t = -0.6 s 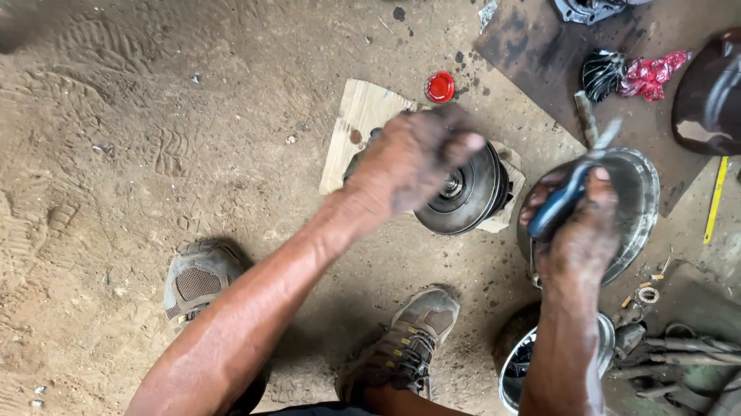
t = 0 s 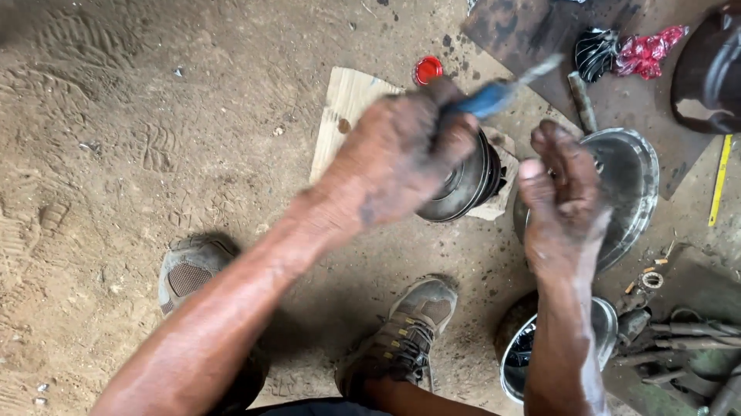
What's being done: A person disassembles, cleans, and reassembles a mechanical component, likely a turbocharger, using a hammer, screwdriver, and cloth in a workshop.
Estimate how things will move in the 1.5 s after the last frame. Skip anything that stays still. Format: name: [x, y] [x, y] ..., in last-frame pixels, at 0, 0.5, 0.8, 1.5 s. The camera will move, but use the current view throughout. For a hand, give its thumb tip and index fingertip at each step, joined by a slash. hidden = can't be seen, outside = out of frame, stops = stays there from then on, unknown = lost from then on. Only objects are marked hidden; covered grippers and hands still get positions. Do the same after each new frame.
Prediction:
blue-handled screwdriver: [500, 94] [399, 177] [464, 244] [519, 277]
left hand: [469, 132]/[459, 138] [386, 190]/[364, 195] [490, 209]/[465, 218] [505, 231]/[551, 134]
right hand: [532, 168]/[555, 132] [486, 198]/[514, 158] [444, 247]/[464, 205] [510, 287]/[512, 268]

